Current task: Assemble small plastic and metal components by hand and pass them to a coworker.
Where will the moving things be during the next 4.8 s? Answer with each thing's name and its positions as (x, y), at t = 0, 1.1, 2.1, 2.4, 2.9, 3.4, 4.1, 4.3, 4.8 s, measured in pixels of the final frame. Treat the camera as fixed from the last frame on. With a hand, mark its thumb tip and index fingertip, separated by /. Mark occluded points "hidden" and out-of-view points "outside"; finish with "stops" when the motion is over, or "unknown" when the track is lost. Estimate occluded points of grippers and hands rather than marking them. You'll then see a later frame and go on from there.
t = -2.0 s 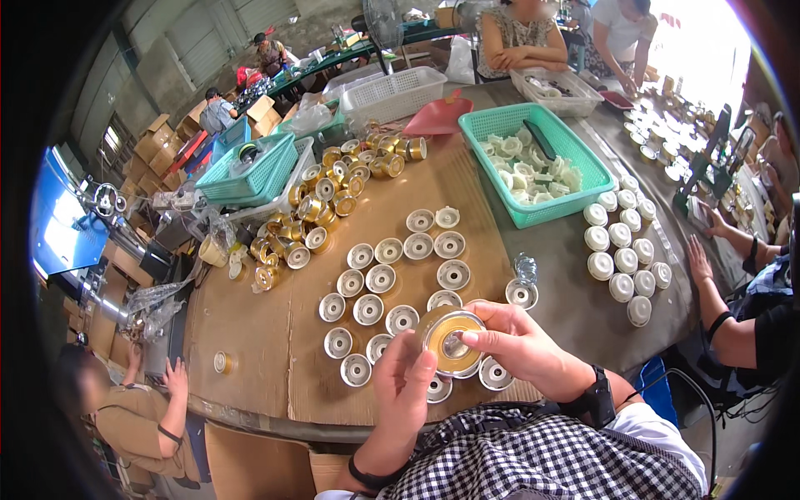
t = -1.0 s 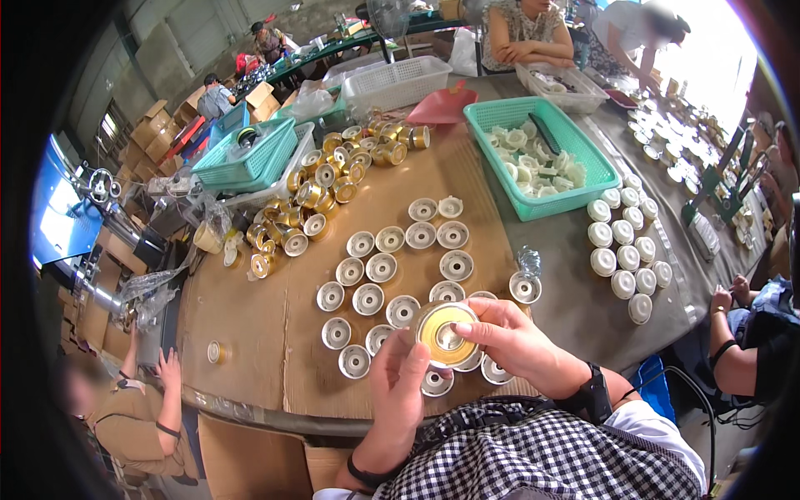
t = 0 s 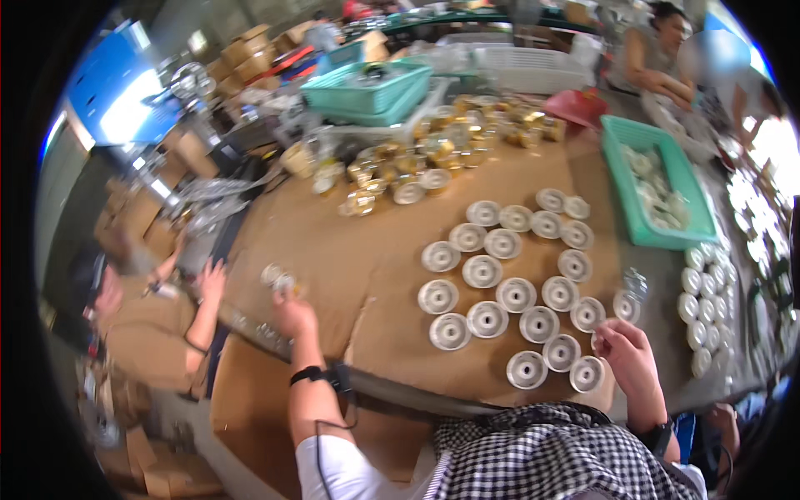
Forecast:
gold and white round cap assembly: (284, 285) (136, 298) stops
bunch of metal springs: (635, 282) (604, 313) (512, 391) (509, 389) (512, 384) (520, 389) (520, 388) (530, 382) (525, 382)
left hand: (295, 297)/(285, 286) (569, 376)/(566, 315) (518, 410)/(502, 374) (519, 407)/(502, 375) (516, 401)/(497, 364) (525, 410)/(509, 371) (527, 403)/(514, 365) (523, 404)/(515, 368) (536, 398)/(514, 377)
right hand: (607, 330)/(598, 333) (605, 331)/(599, 297) (524, 397)/(520, 378) (530, 394)/(519, 368) (539, 377)/(527, 367) (541, 374)/(540, 372) (544, 378)/(538, 367) (541, 370)/(535, 352) (544, 357)/(539, 363)

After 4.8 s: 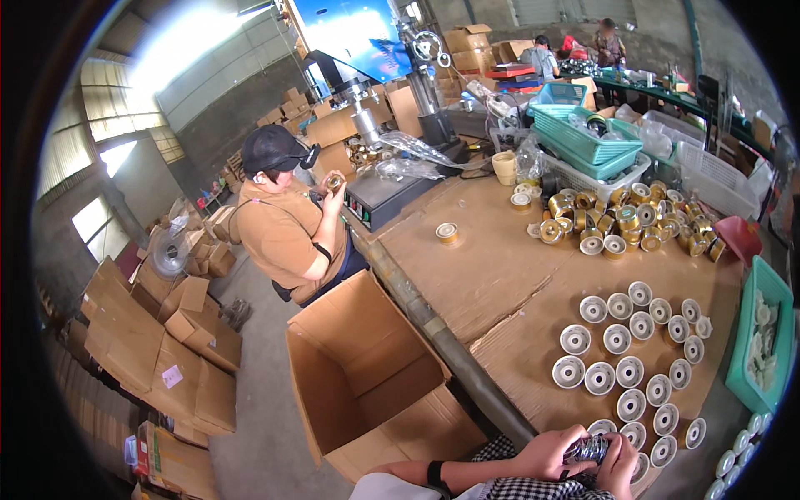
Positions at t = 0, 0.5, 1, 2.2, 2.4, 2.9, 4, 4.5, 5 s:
bunch of metal springs: (588, 450) (586, 460) (562, 431) (523, 390) (537, 401) (536, 409) (547, 425) (551, 430) (519, 317)
single metal spring: hidden hidden (592, 450) (572, 338) stops
left hand: (590, 465)/(587, 439) (589, 449)/(592, 462) (571, 440)/(575, 417) (532, 402)/(524, 379) (546, 413)/(541, 382) (553, 426)/(539, 399) (549, 440)/(549, 419) (555, 445)/(554, 417) (526, 323)/(513, 306)
right hand: (616, 438)/(607, 442) (615, 438)/(612, 435) (603, 437)/(597, 438) (548, 366)/(548, 370) (545, 388)/(548, 390) (557, 397)/(555, 400) (566, 427)/(566, 424) (568, 429)/(568, 422) (555, 426)/(554, 418)

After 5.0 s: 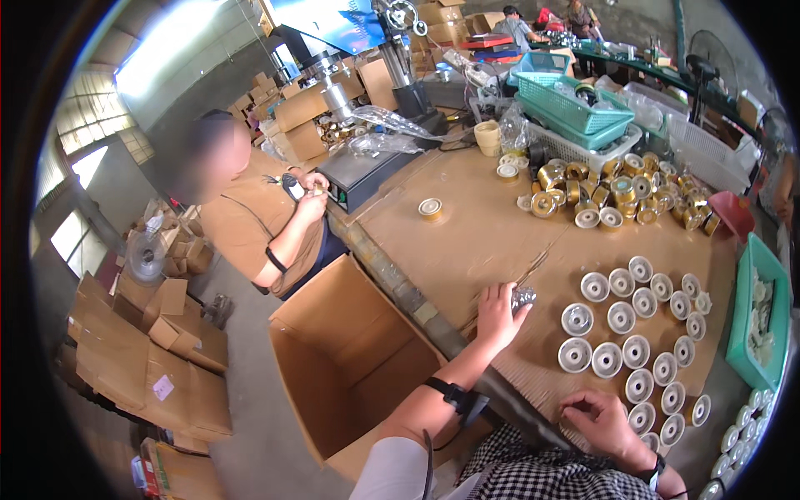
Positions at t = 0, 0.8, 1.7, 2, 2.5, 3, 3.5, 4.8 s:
gold and white round cap assembly: (318, 191) (318, 191) (539, 376) (555, 401) (571, 425) (576, 428) (586, 425) (592, 416)
bunch of metal springs: (520, 297) (514, 282) stops
left hand: (527, 303)/(512, 284) (384, 233)/(373, 238) (531, 389)/(531, 365) (548, 398)/(551, 373) (579, 426)/(577, 399) (586, 427)/(584, 405) (587, 447)/(597, 386) (587, 405)/(590, 364)
right hand: (567, 413)/(565, 405) (603, 400)/(600, 396) (547, 393)/(554, 357) (563, 417)/(586, 366) (580, 461)/(613, 382) (585, 464)/(620, 388) (586, 460)/(619, 389) (575, 441)/(609, 384)

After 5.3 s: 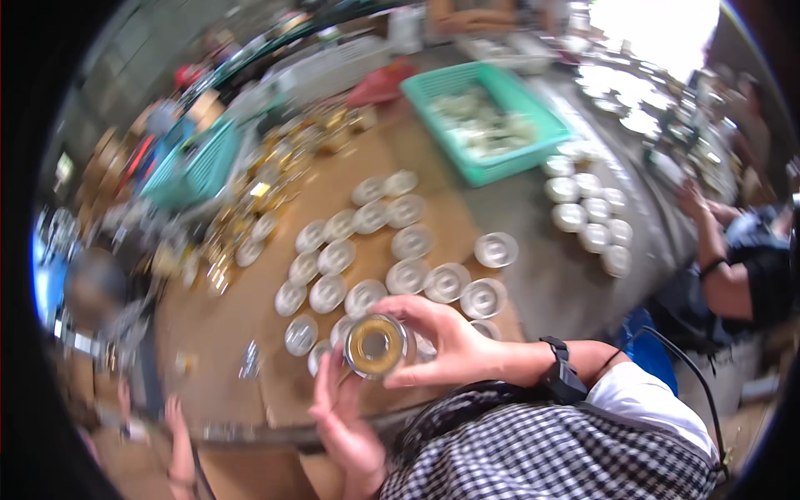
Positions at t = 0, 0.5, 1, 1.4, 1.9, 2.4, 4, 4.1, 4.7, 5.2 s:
gold and white round cap assembly: (376, 345) hidden hidden hidden (655, 204) (655, 204) hidden hidden hidden hidden
gold and white round cap assembly: (186, 364) (186, 364) (186, 370) (195, 364) (299, 363) (380, 356) (202, 356) (202, 355) (198, 348) hidden
left hand: (306, 414)/(324, 355) (343, 370)/(344, 351) (194, 366)/(177, 379) (196, 354)/(187, 360) (263, 336)/(302, 323) (292, 330)/(376, 308) (188, 369)/(193, 347) (188, 368)/(193, 347) (193, 367)/(193, 352) (193, 376)/(197, 350)
right hand: (393, 382)/(374, 308) (579, 176)/(582, 166) (563, 162)/(562, 146) (548, 175)/(545, 158) (325, 379)/(274, 323) (405, 399)/(364, 304) (444, 272)/(448, 291) (443, 272)/(447, 291) (441, 281)/(443, 302) (443, 283)/(443, 301)

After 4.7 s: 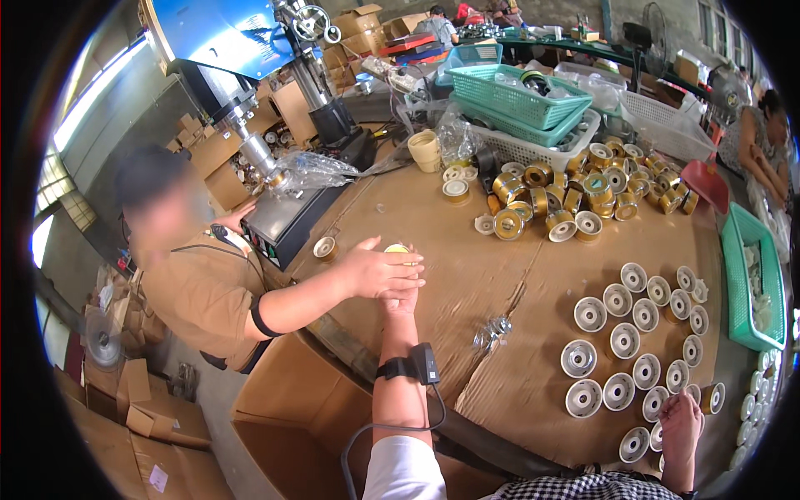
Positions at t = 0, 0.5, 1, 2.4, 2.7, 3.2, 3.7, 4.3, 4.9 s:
gold and white round cap assembly: (398, 254) hidden hidden hidden hidden hidden (438, 448) stops
bunch of metal springs: (492, 331) (492, 331) (492, 331) (686, 452) (676, 441) (681, 435) (683, 460) (676, 446) outside
left hand: (373, 265)/(388, 252) (360, 269)/(385, 250) (422, 293)/(432, 283) (675, 453)/(674, 437) (673, 452)/(678, 424) (681, 430)/(679, 423) (677, 434)/(668, 468) (670, 456)/(658, 441) (570, 486)/(588, 471)
right hand: (683, 392)/(674, 409) (688, 396)/(679, 410) (690, 415)/(683, 424) (694, 446)/(700, 436) (704, 427)/(696, 420) (687, 414)/(674, 421) (682, 451)/(692, 434) (677, 420)/(663, 431) outside/(576, 473)

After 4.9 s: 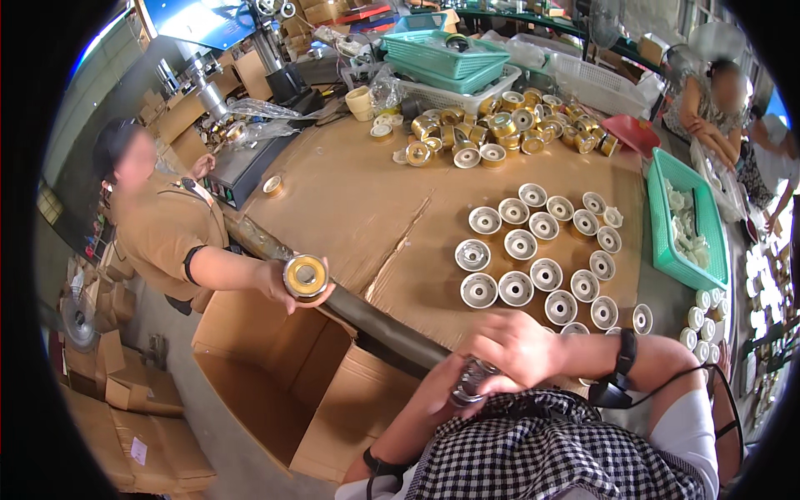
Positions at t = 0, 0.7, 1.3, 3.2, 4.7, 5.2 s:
gold and white round cap assembly: (306, 276) (390, 227) (740, 271) hidden hidden hidden
bunch of metal springs: (474, 380) (412, 373) (433, 320) (533, 336) (545, 358) (541, 360)
left hand: (461, 360)/(491, 361) (393, 365)/(418, 363) (454, 331)/(472, 341) (602, 369)/(608, 327) (590, 372)/(593, 337) (594, 353)/(593, 340)
right hand: (470, 385)/(465, 345) (389, 257)/(400, 194) (718, 265)/(739, 269) (634, 326)/(607, 338) (613, 352)/(610, 349) (614, 347)/(611, 346)

